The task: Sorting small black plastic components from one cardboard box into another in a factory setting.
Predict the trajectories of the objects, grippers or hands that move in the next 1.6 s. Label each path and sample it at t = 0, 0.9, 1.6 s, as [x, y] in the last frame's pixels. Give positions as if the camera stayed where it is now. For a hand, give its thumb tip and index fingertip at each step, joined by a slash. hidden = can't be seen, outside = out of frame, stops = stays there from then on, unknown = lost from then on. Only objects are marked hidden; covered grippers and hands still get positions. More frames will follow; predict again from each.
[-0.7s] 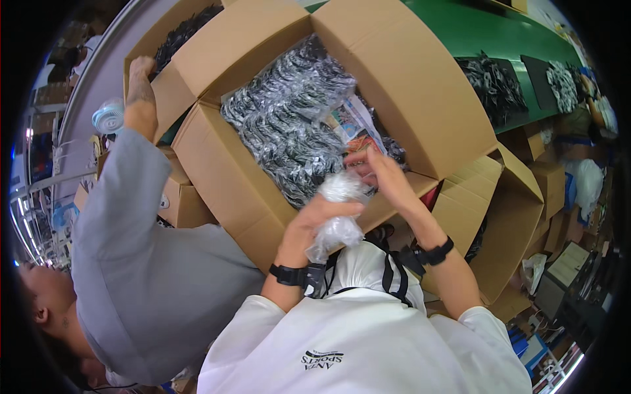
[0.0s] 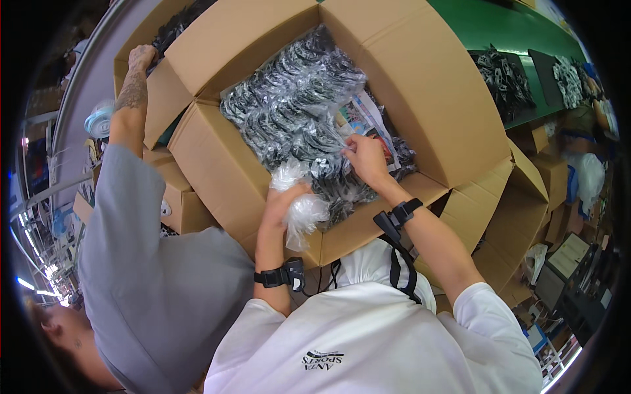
bunch of empty clear plastic bags: [298, 202] [372, 193] [379, 204]
clear bag of black plastic components: [333, 173] [512, 268] [515, 272]
left hand: [307, 186]/[305, 177] [388, 180]/[384, 171] [395, 191]/[392, 176]
right hand: [344, 150]/[349, 144] [514, 280]/[515, 277] [521, 275]/[521, 273]

